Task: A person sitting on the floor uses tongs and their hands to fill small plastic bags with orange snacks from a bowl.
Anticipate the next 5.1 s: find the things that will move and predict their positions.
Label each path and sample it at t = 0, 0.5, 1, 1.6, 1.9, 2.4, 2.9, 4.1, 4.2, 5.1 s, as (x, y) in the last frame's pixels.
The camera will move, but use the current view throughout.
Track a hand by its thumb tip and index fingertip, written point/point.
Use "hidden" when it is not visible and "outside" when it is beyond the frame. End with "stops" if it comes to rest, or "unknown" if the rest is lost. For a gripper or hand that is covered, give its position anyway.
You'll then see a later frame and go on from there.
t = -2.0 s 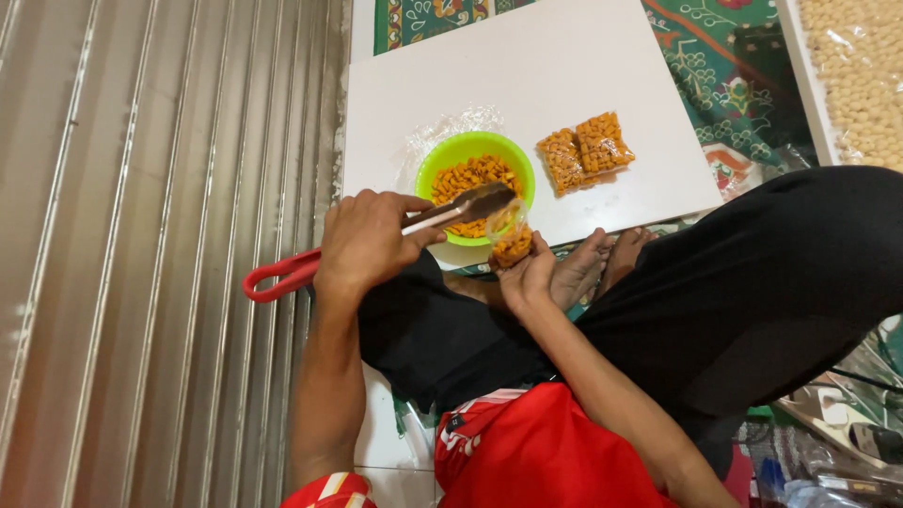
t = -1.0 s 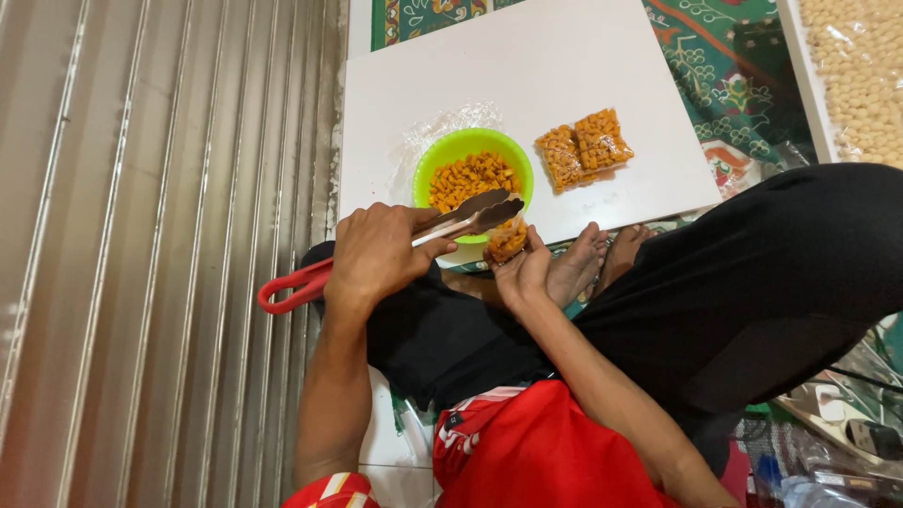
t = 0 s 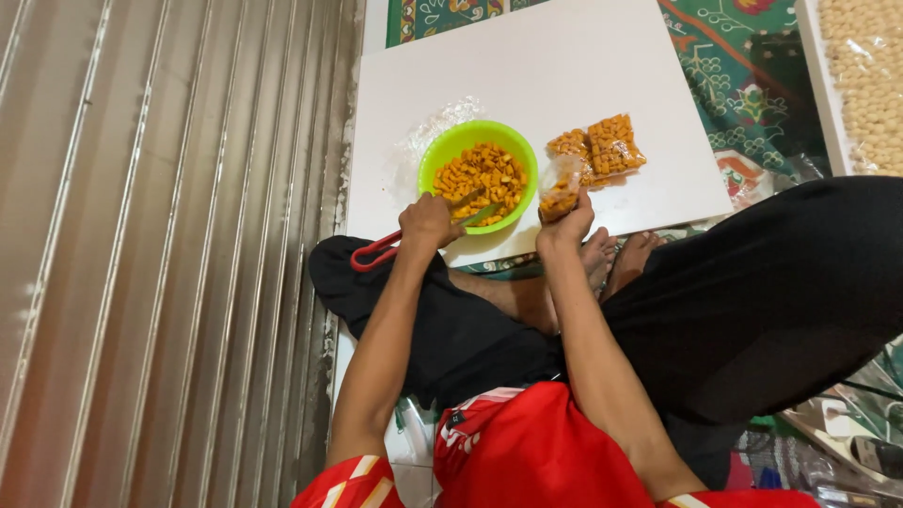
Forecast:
red-handled metal tongs: (426, 231) (419, 251) (396, 246) (423, 231) (426, 234) (420, 227) (385, 231) (405, 210) (404, 210) (411, 227)
green bowl of orange snacks: (478, 176) (480, 206) (485, 213) stops
open clear plastic snack bag: (560, 190) (531, 191) (518, 179) (501, 196) (496, 194) (502, 193) (511, 195) (502, 210) (501, 209) (511, 197)
left hand: (457, 230)/(444, 215) (453, 255)/(447, 235) (433, 241)/(420, 219) (455, 231)/(447, 222) (448, 226)/(448, 227) (450, 223)/(446, 217) (424, 225)/(423, 213) (457, 205)/(447, 193) (459, 206)/(447, 192) (435, 217)/(433, 216)
right hand: (589, 182)/(573, 182) (546, 178)/(533, 175) (501, 193)/(530, 167) (499, 211)/(509, 177) (497, 213)/(505, 182) (500, 202)/(503, 203) (495, 212)/(514, 189) (491, 224)/(505, 196) (492, 224)/(505, 195) (495, 216)/(512, 190)

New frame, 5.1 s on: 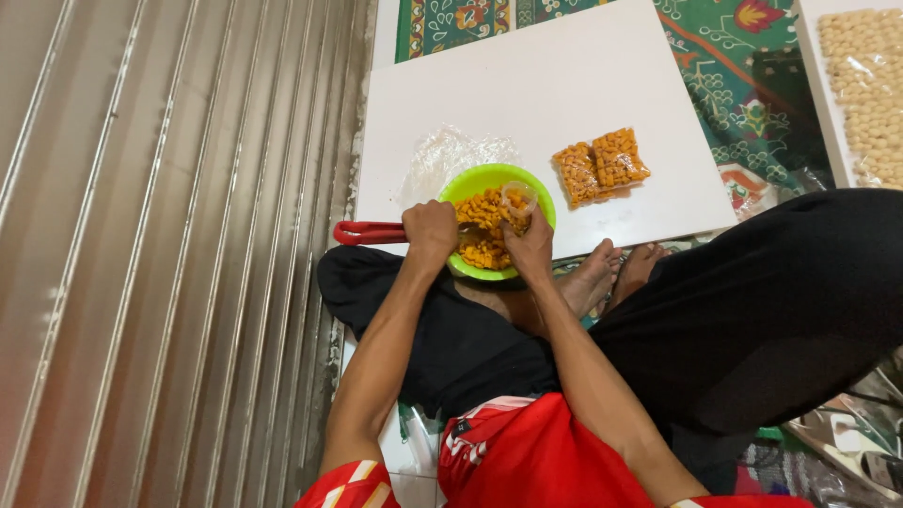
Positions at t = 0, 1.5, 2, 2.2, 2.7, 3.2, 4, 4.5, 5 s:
red-handled metal tongs: (419, 233) (428, 223) (446, 273) stops
open clear plastic snack bag: (518, 206) (521, 204) (533, 178) (537, 186) (563, 249) (569, 267) (563, 271) (568, 269) (557, 272)
left hand: (442, 224)/(441, 223) (467, 199)/(432, 185) (495, 245)/(459, 211) (468, 211)/(482, 206) (528, 261)/(540, 253) (541, 280)/(551, 287) (544, 296)/(534, 283) (545, 292)/(540, 280) (547, 298)/(539, 288)
right hand: (501, 225)/(519, 199) (507, 217)/(523, 197) (512, 205)/(536, 152) (530, 205)/(532, 168) (585, 215)/(567, 218) (588, 236)/(574, 232) (584, 231)/(576, 227) (588, 226)/(580, 229) (578, 236)/(568, 231)

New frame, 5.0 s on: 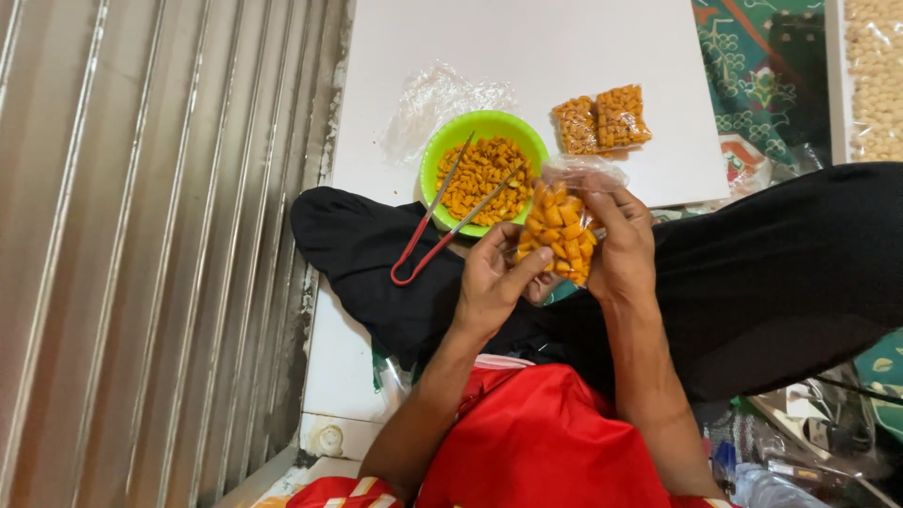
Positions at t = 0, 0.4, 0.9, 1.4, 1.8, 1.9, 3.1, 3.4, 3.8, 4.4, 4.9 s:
open clear plastic snack bag: (562, 224) (561, 226) (560, 228) (550, 230) (554, 231) (553, 231) (538, 236) (541, 237) (540, 240) stops
left hand: (548, 251)/(539, 241) (548, 249)/(535, 243) (541, 246)/(531, 244) (565, 262)/(549, 254) (560, 258)/(550, 262) (554, 253)/(544, 261) (561, 268)/(544, 259) (565, 267)/(549, 261) (574, 266)/(553, 258) stops
right hand: (590, 187)/(580, 181) (594, 185)/(579, 184) (589, 186)/(569, 185) (579, 188)/(564, 180) (587, 190)/(571, 185) (584, 189)/(569, 193) (561, 198)/(553, 204) (567, 202)/(560, 205) (559, 204)/(553, 207) stops

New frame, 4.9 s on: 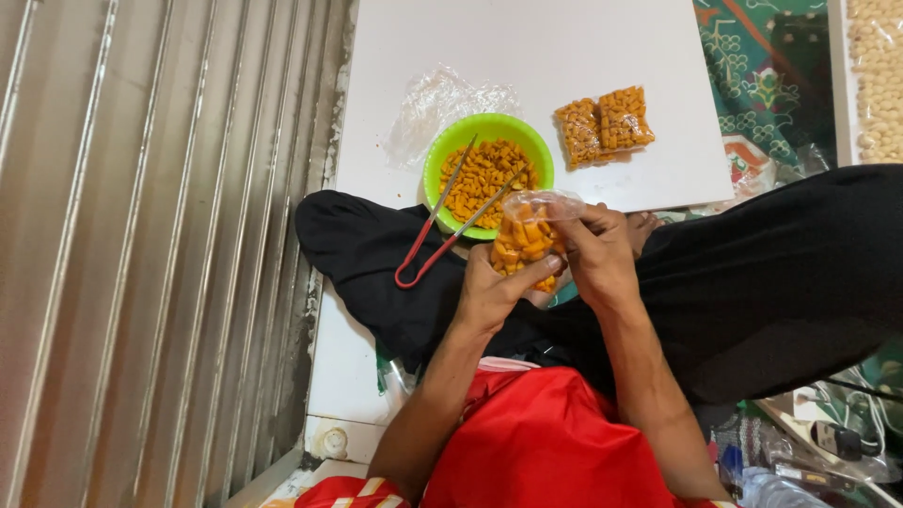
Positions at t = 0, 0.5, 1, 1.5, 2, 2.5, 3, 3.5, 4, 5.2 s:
open clear plastic snack bag: (531, 241) (534, 241) (541, 241) (536, 239) (535, 242) (562, 238) (561, 237) (555, 234) (556, 238) (554, 247)
left hand: (566, 264)/(549, 253) (563, 257)/(548, 242) (559, 259)/(546, 265) (557, 268)/(542, 256) (556, 267)/(543, 246) (550, 239)/(552, 255) (562, 250)/(550, 259) (553, 254)/(543, 242) stops
right hand: (555, 207)/(547, 210) (555, 200)/(548, 205) (561, 198)/(554, 204) (554, 205)/(548, 207) (557, 201)/(546, 205) (589, 185)/(575, 186) (590, 182)/(575, 184) (586, 183)/(571, 179) (586, 184)/(572, 186) (555, 200)/(547, 198)

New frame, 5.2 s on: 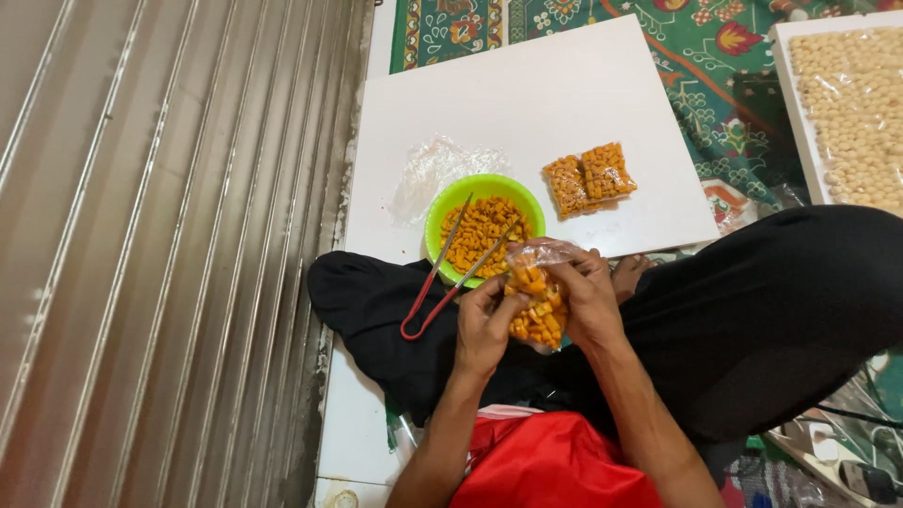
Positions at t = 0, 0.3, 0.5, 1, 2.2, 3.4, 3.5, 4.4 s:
left hand: (534, 297)/(527, 304) (525, 290)/(522, 303) (549, 302)/(532, 303) (562, 306)/(546, 296) (539, 292)/(534, 275) (529, 288)/(531, 305) (532, 290)/(531, 309) (541, 298)/(541, 287)
right hand: (534, 251)/(529, 250) (540, 249)/(538, 251) (540, 243)/(536, 247) (553, 246)/(557, 266) (557, 251)/(548, 250) (552, 246)/(536, 236) (554, 248)/(535, 241) (543, 249)/(528, 242)

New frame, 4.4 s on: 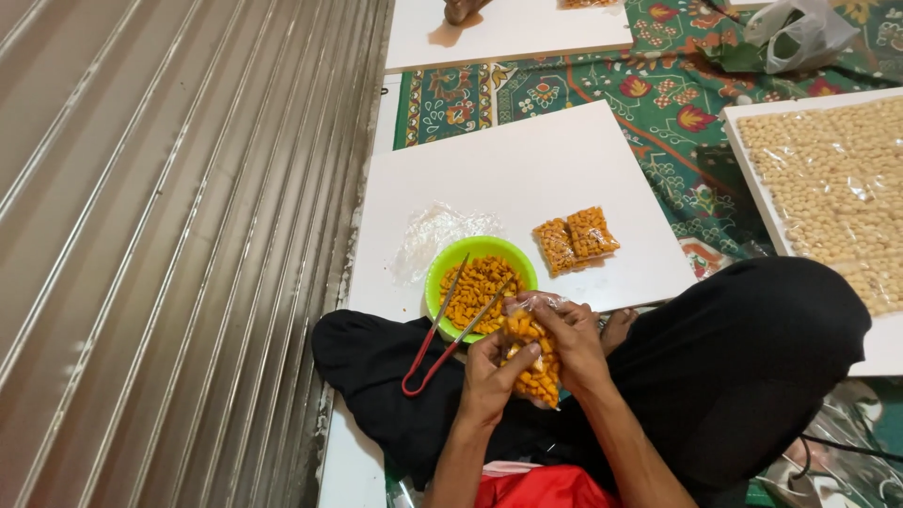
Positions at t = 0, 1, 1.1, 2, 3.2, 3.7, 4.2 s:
open clear plastic snack bag: (533, 350) (532, 346) (530, 348) (512, 354) (485, 365) (487, 365) (492, 372)
left hand: (534, 352)/(534, 341) (530, 348)/(533, 335) (539, 343)/(533, 336) (514, 344)/(513, 350) (501, 370)/(494, 367) (509, 377)/(500, 369) (514, 376)/(506, 374)
right hand: (534, 305)/(520, 298) (535, 303)/(519, 295) (530, 300)/(517, 294) (515, 296)/(503, 293) (473, 309)/(469, 325) (478, 309)/(471, 319) (479, 314)/(476, 327)

